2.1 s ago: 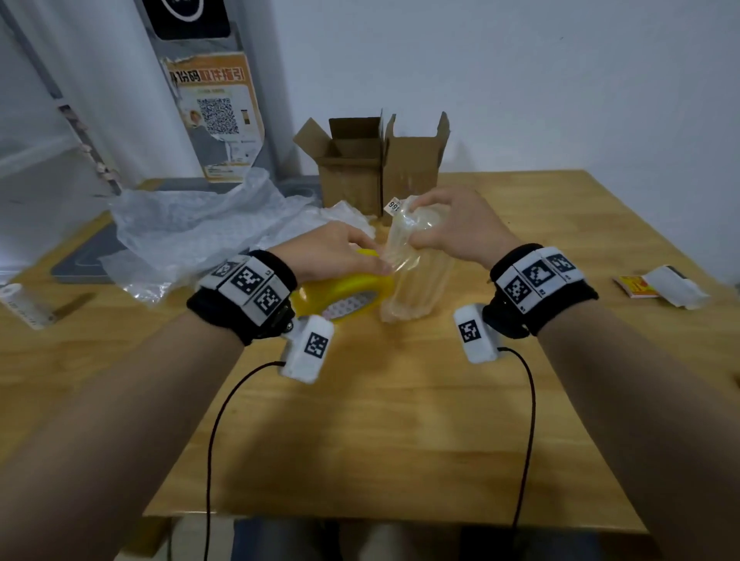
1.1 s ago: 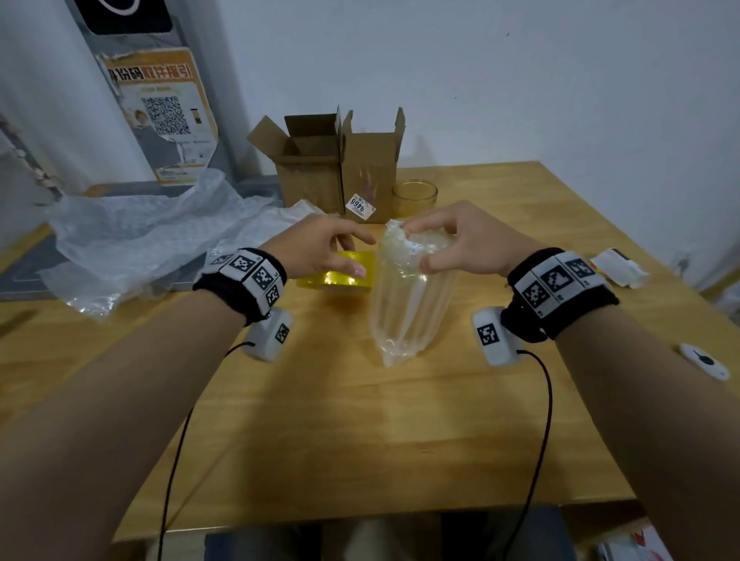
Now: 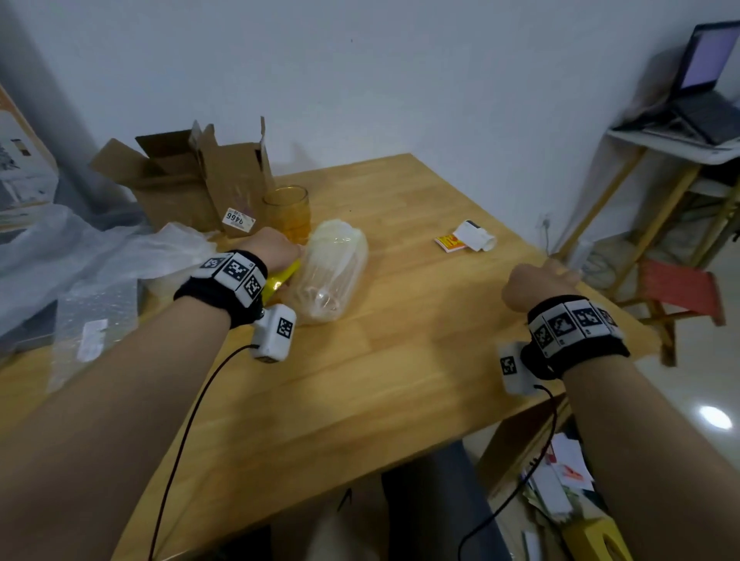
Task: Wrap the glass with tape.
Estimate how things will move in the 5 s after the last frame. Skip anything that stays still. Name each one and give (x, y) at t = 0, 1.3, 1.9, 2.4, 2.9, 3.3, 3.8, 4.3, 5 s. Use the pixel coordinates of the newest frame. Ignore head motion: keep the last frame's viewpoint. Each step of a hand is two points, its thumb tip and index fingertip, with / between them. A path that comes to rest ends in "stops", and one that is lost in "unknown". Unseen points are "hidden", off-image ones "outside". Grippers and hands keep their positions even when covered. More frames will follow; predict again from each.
glass wrapped in air-column cushioning: (330, 270) (294, 276) (273, 289) (259, 295) (251, 300) (242, 290) (240, 284) (262, 282) (262, 282)
yellow tape roll: (280, 278) (223, 302) (193, 321) (186, 327) (198, 325) (181, 335) (177, 335) (219, 316) (236, 324)
small white oval cutter: hidden (279, 226) (224, 255) (214, 264) (217, 267) (253, 271) (266, 239) (363, 241) (392, 280)
left hand: (303, 244)/(289, 258) (262, 267)/(267, 273) (230, 283)/(227, 305) (223, 283)/(214, 287) (228, 283)/(224, 285) (211, 286)/(207, 290) (208, 277)/(207, 281) (232, 254)/(241, 256) (250, 270)/(257, 272)
right hand: (525, 290)/(524, 293) (294, 229)/(299, 247) (238, 263)/(263, 273) (227, 274)/(259, 274) (236, 280)/(255, 275) (266, 282)/(291, 275) (267, 244)/(287, 259) (359, 242)/(379, 264) (381, 280)/(400, 265)

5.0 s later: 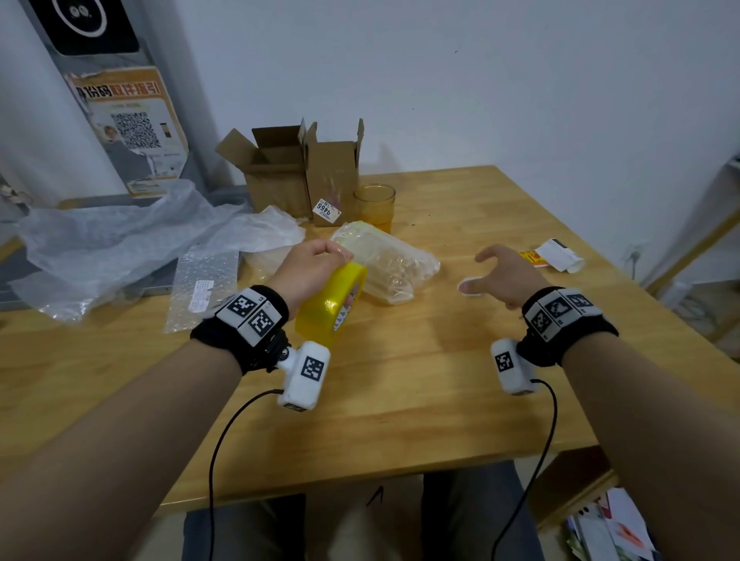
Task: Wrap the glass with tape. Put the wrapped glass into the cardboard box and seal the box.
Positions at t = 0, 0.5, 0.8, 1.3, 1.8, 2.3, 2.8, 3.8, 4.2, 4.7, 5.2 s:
glass wrapped in air-column cushioning: (387, 261) (387, 261) (387, 261) (387, 261) (387, 261) (387, 261) (387, 261) (320, 248) (282, 143) (292, 87) (278, 74)
yellow tape roll: (332, 300) (334, 303) (331, 316) (329, 316) (319, 316) (379, 174) (455, 245) (454, 258) stops
small white oval cutter: (472, 286) (487, 310) stops
wide printed cardboard box: (275, 174) (275, 174) (275, 174) (275, 174) (275, 174) (275, 174) (275, 174) (275, 174) (275, 174) (276, 163) (234, 114)
left hand: (345, 255)/(349, 257) (350, 257)/(356, 262) (356, 265)/(352, 271) (340, 258)/(340, 269) (327, 269)/(336, 283) (374, 165)/(380, 173) (368, 178)/(384, 186) (285, 221)/(296, 224) (268, 174)/(274, 183) (270, 161)/(273, 178) (235, 140)/(236, 145)
right hand: (459, 285)/(480, 272) (455, 254)/(462, 280) (350, 274)/(357, 235) (352, 269)/(345, 229) (347, 270)/(357, 238) (391, 211)/(432, 151) (455, 254)/(450, 223) (359, 287)/(377, 216) (334, 194)/(369, 129) (327, 136)/(368, 95) (319, 126)/(364, 91)

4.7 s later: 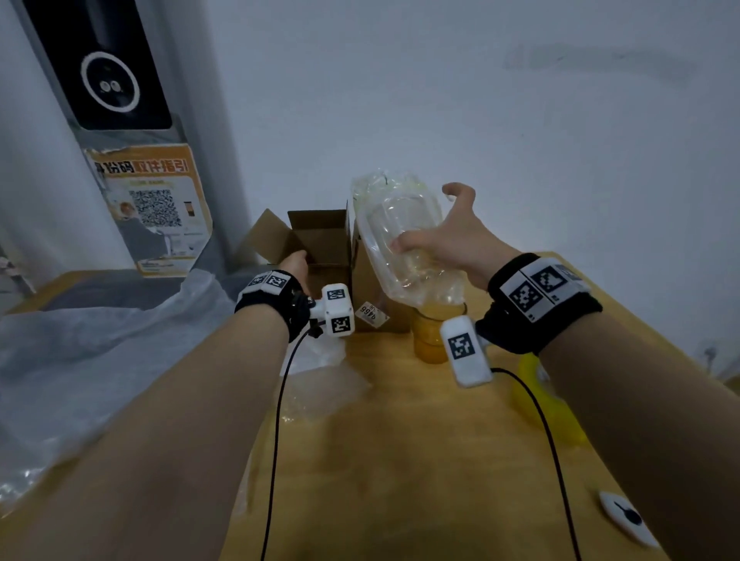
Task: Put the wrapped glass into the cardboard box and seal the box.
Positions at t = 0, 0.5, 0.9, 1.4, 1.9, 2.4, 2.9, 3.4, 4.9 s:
glass wrapped in air-column cushioning: (405, 241) (405, 240) (519, 326) outside (451, 391) (400, 472) (412, 467) hidden (456, 443)
wide printed cardboard box: (312, 252) (272, 206) (276, 265) (430, 431) (444, 481) (424, 489) (433, 528) (436, 508) (451, 482)
left hand: (307, 253)/(306, 268) (270, 240)/(270, 241) (229, 288)/(221, 285) (316, 376)/(304, 362) (330, 422)/(331, 407) (290, 466)/(293, 467) (360, 403)/(384, 437) (398, 423)/(357, 404) (385, 507)/(354, 462)
right hand: (394, 246)/(445, 193) (391, 242)/(447, 193) (468, 307)/(535, 236) (640, 280)/(697, 133) (445, 449)/(483, 272) (466, 519)/(392, 379) (467, 430)/(449, 380) (437, 475)/(428, 410) outside

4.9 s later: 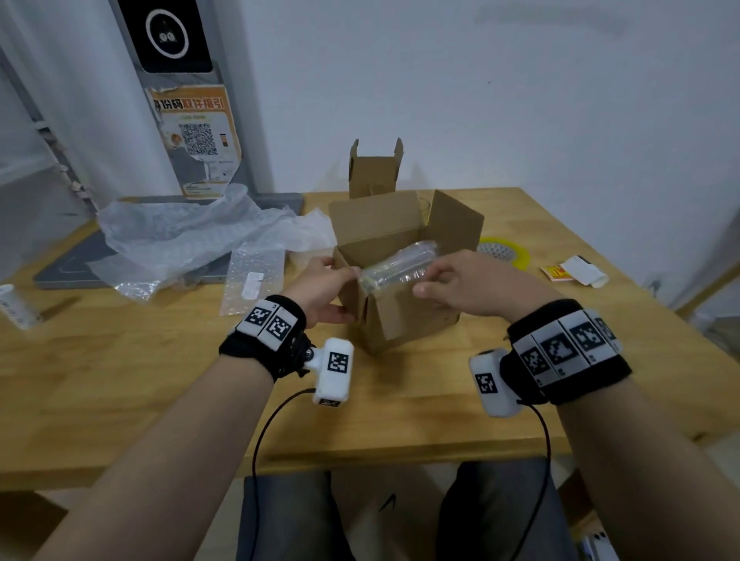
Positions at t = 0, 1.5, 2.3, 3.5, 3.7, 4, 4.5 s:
small bubble wrap piece with label: (253, 279) (430, 203) hidden (407, 268) stops
small translucent white wrapping sheet: (298, 231) (298, 231) (298, 231) (298, 231) (306, 201) (300, 171) (353, 49)
left hand: (363, 271)/(347, 266) (408, 236)/(425, 240) (440, 248)/(435, 277) (306, 237)/(297, 236) (301, 250)/(297, 258) (283, 212)/(284, 218) (339, 97)/(332, 85)
right hand: (413, 293)/(420, 284) (439, 182)/(426, 181) (404, 218)/(408, 256) (330, 139)/(338, 172) (334, 143)/(339, 176) (344, 143)/(346, 172) (393, 72)/(385, 51)

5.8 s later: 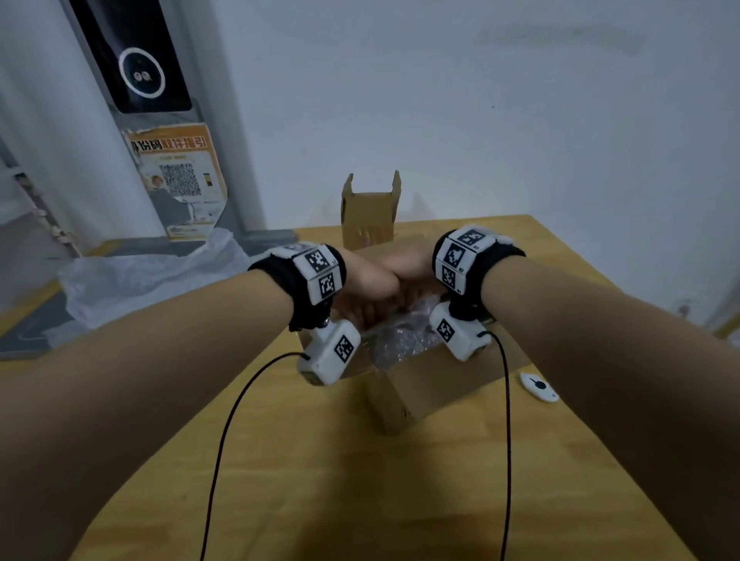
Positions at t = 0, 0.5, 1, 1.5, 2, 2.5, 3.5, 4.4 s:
small translucent white wrapping sheet: (399, 318) (416, 311) (410, 318) (417, 313) (418, 316) (406, 321) (427, 334) hidden
left hand: (390, 309)/(386, 330) (362, 325)/(374, 338) (361, 327)/(368, 323) (376, 295)/(395, 315) (364, 332)/(365, 339) (381, 306)/(384, 321) (342, 278)/(346, 278) (386, 340)/(359, 297)
right hand: (387, 281)/(386, 297) (386, 235)/(409, 272) (364, 258)/(398, 304) (378, 224)/(409, 254) (371, 257)/(408, 293) (377, 253)/(417, 287) (533, 249)/(491, 286) (476, 313)/(498, 274)

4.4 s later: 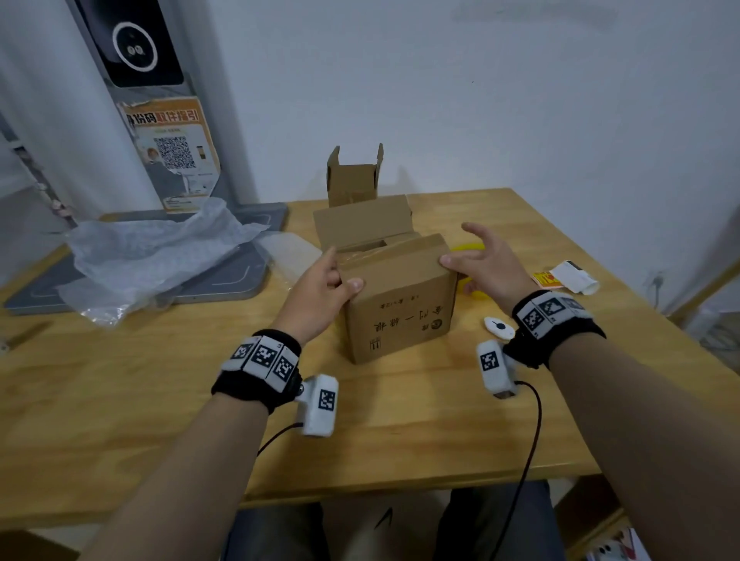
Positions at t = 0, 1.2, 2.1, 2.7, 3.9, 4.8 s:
yellow tape roll: (472, 266) (472, 266) (476, 275) (379, 197) (358, 209) (366, 204)
wide printed cardboard box: (393, 295) (387, 283) (385, 284) (367, 281) stops
left hand: (360, 278)/(338, 244) (358, 251)/(380, 263) (423, 290)/(392, 260) (370, 283)/(354, 232) (342, 161)/(335, 183) (348, 143)/(347, 151)
right hand: (441, 258)/(463, 226) (409, 256)/(430, 229) (467, 299)/(490, 296) (400, 185)/(385, 195) (373, 193)/(363, 206) (380, 186)/(369, 199)

